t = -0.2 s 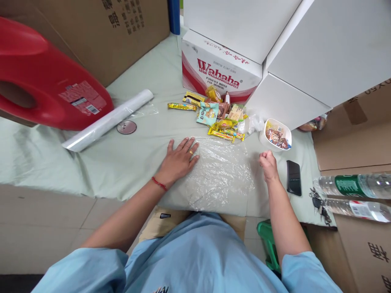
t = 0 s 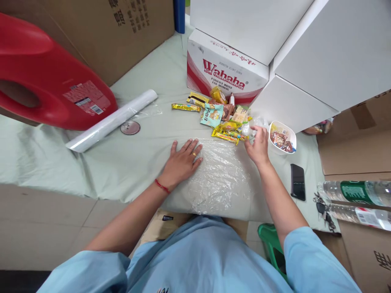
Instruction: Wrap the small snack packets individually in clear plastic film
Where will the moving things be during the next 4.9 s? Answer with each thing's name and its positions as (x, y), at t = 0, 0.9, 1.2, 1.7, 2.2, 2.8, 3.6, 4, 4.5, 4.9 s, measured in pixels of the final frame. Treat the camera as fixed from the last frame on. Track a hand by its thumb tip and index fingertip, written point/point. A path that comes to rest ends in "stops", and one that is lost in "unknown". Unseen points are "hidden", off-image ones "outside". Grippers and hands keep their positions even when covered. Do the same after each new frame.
clear plastic film sheet: (220, 176) (220, 176) (220, 176) (220, 176) (219, 171) (221, 157) (220, 157) (225, 161) (222, 161) (220, 163)
yellow snack packet: (231, 127) (222, 172) (238, 165) (222, 165) (222, 165) (222, 165) (224, 164) (226, 165) (219, 164) (218, 166)
left hand: (201, 158)/(204, 146) (203, 160)/(204, 146) (203, 161)/(204, 146) (193, 171)/(198, 155) (196, 197)/(200, 198) (196, 151)/(194, 156) (215, 170)/(223, 161) (216, 171)/(224, 164) (216, 171)/(221, 168) (202, 160)/(209, 158)
right hand: (247, 141)/(249, 128) (225, 180)/(225, 172) (241, 172)/(243, 166) (242, 176)/(241, 167) (244, 195)/(241, 194) (244, 152)/(241, 150) (227, 154)/(221, 155) (221, 149)/(222, 145) (224, 164)/(218, 164) (219, 170)/(211, 164)

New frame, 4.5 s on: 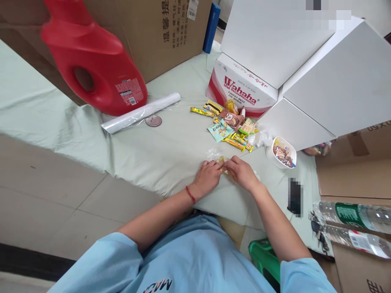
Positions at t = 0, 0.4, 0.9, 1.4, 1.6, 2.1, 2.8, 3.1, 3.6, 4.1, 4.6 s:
clear plastic film sheet: (225, 166) (224, 168) (228, 166) (237, 173) (231, 170) (231, 171) (228, 168) (217, 166) (222, 161) (308, 157) (300, 155)
yellow snack packet: (224, 166) (223, 168) (226, 165) (234, 171) (230, 170) (230, 170) (226, 168) (217, 166) (222, 161) (308, 157) (300, 155)
left hand: (220, 172)/(225, 171) (209, 160)/(215, 160) (228, 160)/(213, 141) (224, 170)/(231, 168) (225, 182)/(233, 173) (224, 183)/(233, 173) (226, 184)/(234, 175) (222, 187)/(227, 182) (189, 179)/(193, 178) (189, 180)/(195, 177) (189, 180)/(196, 177)
right hand: (229, 166)/(223, 166) (223, 171)/(217, 165) (224, 173)/(217, 170) (223, 184)/(217, 178) (241, 178)/(237, 174) (246, 174)/(247, 167) (237, 167)/(236, 167) (223, 161)/(218, 160) (218, 167)/(217, 159) (318, 156)/(317, 149) (292, 148)/(290, 148)

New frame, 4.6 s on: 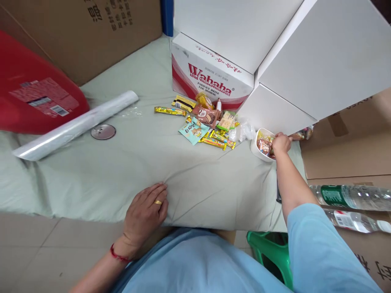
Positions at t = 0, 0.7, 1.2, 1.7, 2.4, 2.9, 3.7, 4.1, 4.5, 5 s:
clear plastic film sheet: (284, 145) (273, 143) stops
yellow snack packet: (284, 145) (273, 143) stops
clear plastic film sheet: (243, 132) (237, 133) (222, 168) (220, 175) (223, 179) (211, 168) (222, 178) (217, 182) (228, 197) (213, 181)
crumpled clear plastic film: hidden hidden hidden hidden hidden (235, 138) (220, 134) stops
left hand: (163, 197)/(170, 192) (164, 197)/(170, 192) (213, 179)/(210, 180) (217, 179)/(215, 179) (220, 180)/(218, 182) (206, 164)/(204, 165) (211, 167)/(207, 168) (216, 174)/(211, 173) (217, 188)/(217, 174) (219, 186)/(221, 166)
right hand: (276, 137)/(274, 137) (243, 139)/(237, 134) (222, 174)/(225, 175) (221, 181)/(225, 179) (227, 180)/(231, 180) (250, 155)/(251, 152) (243, 177)/(243, 179) (223, 184)/(220, 182) (240, 185)/(242, 185) (225, 187)/(225, 187)

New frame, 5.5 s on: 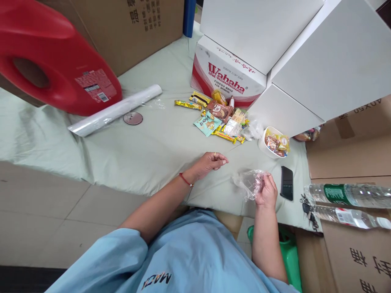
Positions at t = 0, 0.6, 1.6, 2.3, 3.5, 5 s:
clear plastic film sheet: (249, 183) (234, 172) (237, 173) (228, 176) (228, 172) (222, 176)
left hand: (228, 163)/(227, 162) (228, 164)/(231, 165) (225, 167)/(218, 159) (188, 174)/(195, 168) (210, 174)/(209, 178) (210, 165)/(216, 157)
right hand: (263, 172)/(264, 175) (247, 161)/(248, 161) (262, 170)/(264, 175) (255, 175)/(256, 178) (243, 186)/(240, 185) (244, 197)/(242, 197)

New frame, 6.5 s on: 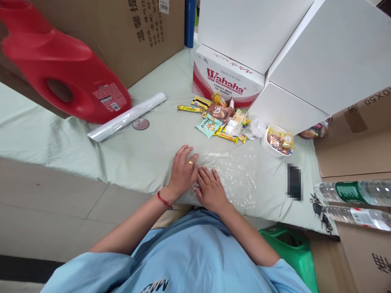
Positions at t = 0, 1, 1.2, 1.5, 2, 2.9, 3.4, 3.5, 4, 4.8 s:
brown snack packet: (220, 112) (220, 112) (220, 112) (220, 112) (220, 112) (230, 159) (225, 176) (226, 175) (225, 166) (226, 169)
left hand: (196, 163)/(201, 156) (205, 143)/(206, 139) (213, 158)/(213, 161) (211, 163)/(213, 161) (211, 172)/(211, 158) (210, 170)/(213, 158) (210, 170)/(214, 158) (210, 170)/(213, 158) (208, 170)/(212, 156) (188, 179)/(204, 172)
right hand: (193, 188)/(192, 172) (194, 187)/(193, 174) (194, 188)/(193, 178) (215, 183)/(208, 177) (243, 146)/(241, 144) (236, 166)/(231, 158) (225, 182)/(225, 167) (226, 179)/(224, 167) (225, 173)/(226, 158) (245, 188)/(241, 188)

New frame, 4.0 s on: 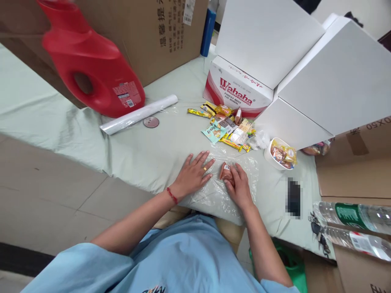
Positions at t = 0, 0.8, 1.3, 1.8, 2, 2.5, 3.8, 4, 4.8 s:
clear plastic film sheet: (224, 184) (223, 182) (226, 172) (227, 172) (228, 172) (229, 172) (235, 179) (234, 179) (224, 163)
left hand: (211, 174)/(216, 161) (190, 181)/(206, 176) (210, 173)/(210, 178) (206, 158)/(205, 163) (205, 155)/(205, 160) (197, 149)/(198, 146) (228, 173)/(227, 175) (234, 180)/(229, 176) (214, 162)/(207, 149)
right hand: (227, 179)/(229, 165) (246, 197)/(242, 196) (245, 171)/(243, 174) (245, 172)/(243, 175) (254, 169)/(251, 171) (223, 178)/(215, 170) (241, 167)/(244, 167) (243, 163)/(244, 164) (221, 181)/(215, 172)

